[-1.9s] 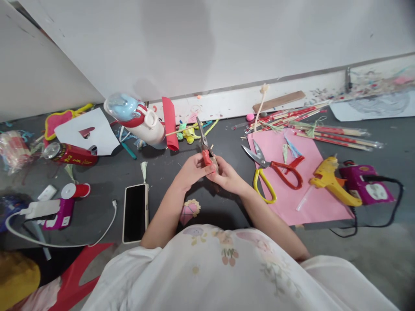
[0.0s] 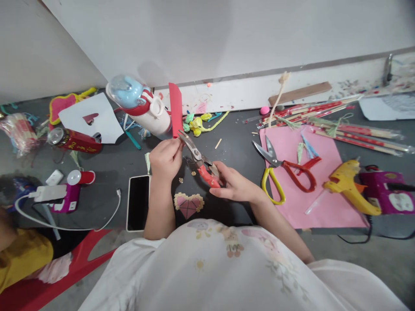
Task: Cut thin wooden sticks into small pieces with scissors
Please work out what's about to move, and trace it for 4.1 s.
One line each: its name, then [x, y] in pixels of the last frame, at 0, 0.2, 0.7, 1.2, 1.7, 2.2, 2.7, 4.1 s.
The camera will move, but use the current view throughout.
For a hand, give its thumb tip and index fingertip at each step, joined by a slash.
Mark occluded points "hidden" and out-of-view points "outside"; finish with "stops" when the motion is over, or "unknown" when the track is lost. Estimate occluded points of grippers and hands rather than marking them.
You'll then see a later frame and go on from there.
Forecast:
red-handled metal shears: [201, 162] [202, 161] [202, 162] [201, 162] [201, 161] [216, 144] stops
thin wooden stick: [178, 140] [182, 140] [182, 140] [181, 140] [182, 139] [190, 124] stops
left hand: [180, 145]/[185, 143] [183, 144]/[187, 140] [183, 143]/[187, 141] [183, 142]/[187, 141] [182, 142]/[186, 140] [225, 159]/[223, 154] [231, 166]/[228, 150] [230, 160]/[226, 157]
right hand: [209, 192]/[211, 176] [209, 189]/[213, 175] [209, 191]/[210, 173] [209, 192]/[207, 173] [207, 188]/[209, 173] [214, 169]/[216, 158] [213, 171]/[212, 153] [213, 168]/[213, 158]

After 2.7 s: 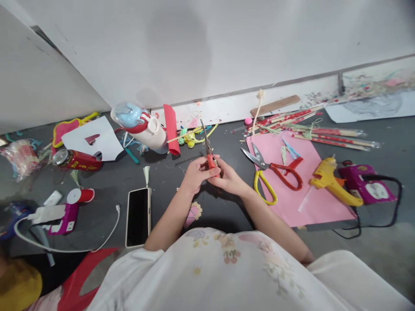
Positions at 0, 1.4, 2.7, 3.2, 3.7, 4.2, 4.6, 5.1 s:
red-handled metal shears: [209, 153] [209, 155] [210, 155] [210, 156] [210, 154] [211, 151] [210, 152] [198, 160]
left hand: [221, 171]/[219, 157] [221, 166]/[218, 164] [223, 166]/[219, 167] [223, 166]/[219, 166] [222, 166]/[220, 165] [223, 168]/[218, 158] [221, 164]/[217, 161] [185, 148]/[182, 138]
right hand: [207, 177]/[206, 161] [206, 174]/[207, 166] [208, 174]/[207, 170] [209, 175]/[207, 170] [209, 174]/[207, 170] [208, 174]/[205, 162] [207, 172]/[208, 167] [202, 184]/[209, 177]

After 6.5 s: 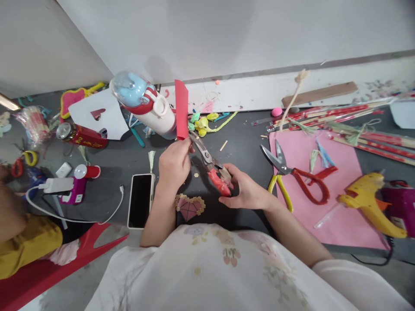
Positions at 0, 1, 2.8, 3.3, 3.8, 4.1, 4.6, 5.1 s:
red-handled metal shears: [211, 166] [224, 153] [231, 142] [228, 138] [234, 137] [228, 145] [213, 160] [211, 163]
thin wooden stick: [189, 143] [194, 127] [214, 117] [212, 115] [218, 116] [206, 118] [193, 136] [189, 140]
left hand: [185, 151]/[195, 144] [212, 151]/[207, 143] [255, 158]/[242, 155] [250, 152]/[236, 150] [254, 148]/[243, 145] [218, 136]/[211, 130] [197, 140]/[197, 137] [191, 143]/[193, 142]
right hand: [219, 200]/[217, 174] [221, 179]/[223, 169] unknown

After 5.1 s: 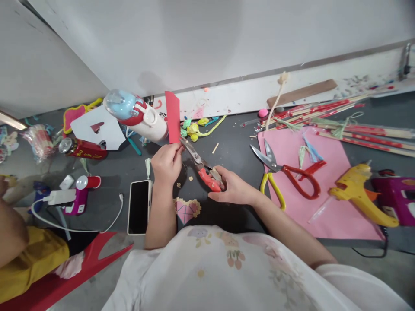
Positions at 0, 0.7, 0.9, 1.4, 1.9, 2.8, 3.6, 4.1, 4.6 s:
red-handled metal shears: [202, 166] [201, 166] [201, 166] [201, 167] [215, 150] [214, 146] [203, 160] [203, 163] [203, 164]
thin wooden stick: [180, 146] [179, 146] [180, 146] [181, 147] [189, 131] [189, 132] [184, 139] [182, 144] [182, 144]
left hand: [181, 148]/[184, 148] [180, 150]/[184, 147] [181, 149]/[184, 148] [182, 149]/[184, 147] [214, 158]/[211, 149] [227, 165]/[227, 156] [187, 145]/[188, 138] [183, 146]/[186, 142] [182, 148]/[186, 142]
right hand: [208, 196]/[214, 181] [208, 195]/[212, 182] [209, 196]/[213, 182] [208, 194]/[214, 184] [213, 176]/[216, 170] [213, 175]/[213, 167] [208, 188]/[216, 177] [209, 192]/[217, 180] [209, 192]/[215, 180]

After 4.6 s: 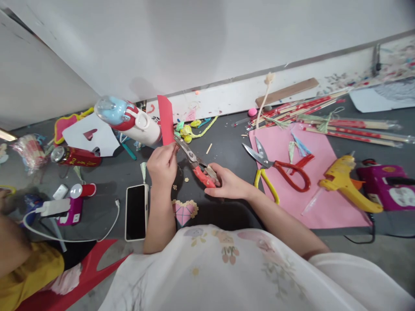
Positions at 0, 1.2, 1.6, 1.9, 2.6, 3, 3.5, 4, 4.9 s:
red-handled metal shears: [196, 164] [200, 159] [197, 163] [198, 163] [198, 163] [207, 150] [207, 150] [209, 148] [199, 171]
thin wooden stick: [175, 146] [169, 146] [161, 150] [161, 151] [162, 151] [179, 134] [181, 136] [185, 133] [177, 148]
left hand: [176, 150]/[179, 144] [174, 143]/[182, 141] [167, 143]/[176, 142] [166, 144]/[175, 143] [169, 145]/[175, 142] [208, 160]/[211, 151] [219, 169]/[219, 156] [203, 157]/[198, 147] [178, 151]/[180, 149]
right hand: [204, 192]/[210, 179] [203, 186]/[212, 177] [203, 192]/[209, 181] [203, 194]/[207, 181] [202, 194]/[207, 181] [206, 178]/[209, 170] [207, 177]/[207, 167] [206, 175]/[212, 167] [207, 195]/[210, 187]

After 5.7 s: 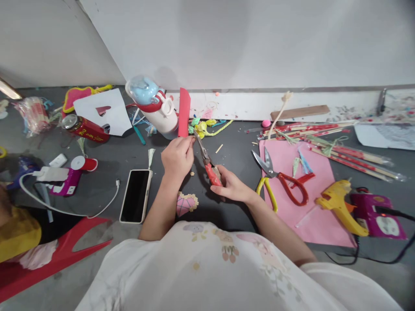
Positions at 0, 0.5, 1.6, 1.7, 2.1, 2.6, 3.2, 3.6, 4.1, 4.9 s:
red-handled metal shears: [207, 162] [208, 163] [215, 156] [220, 152] [222, 148] [221, 147] [223, 144] [208, 157] [206, 162] [206, 162]
thin wooden stick: [193, 138] [191, 138] [199, 131] [197, 127] [198, 122] [198, 124] [205, 122] [191, 137] [188, 139] [188, 139]
left hand: [192, 142]/[194, 140] [190, 141]/[193, 140] [195, 142]/[195, 137] [204, 146]/[204, 145] [232, 168]/[230, 157] [231, 167]/[230, 156] [222, 159]/[217, 147] [193, 141]/[193, 133] [187, 143]/[188, 139] [186, 144]/[190, 142]
right hand: [209, 188]/[214, 178] [211, 189]/[213, 177] [213, 176]/[218, 174] [217, 171]/[219, 170] [217, 173]/[215, 161] [216, 173]/[215, 162] [217, 169]/[222, 163] [210, 183]/[219, 176] [211, 189]/[215, 177] [211, 189]/[215, 178]

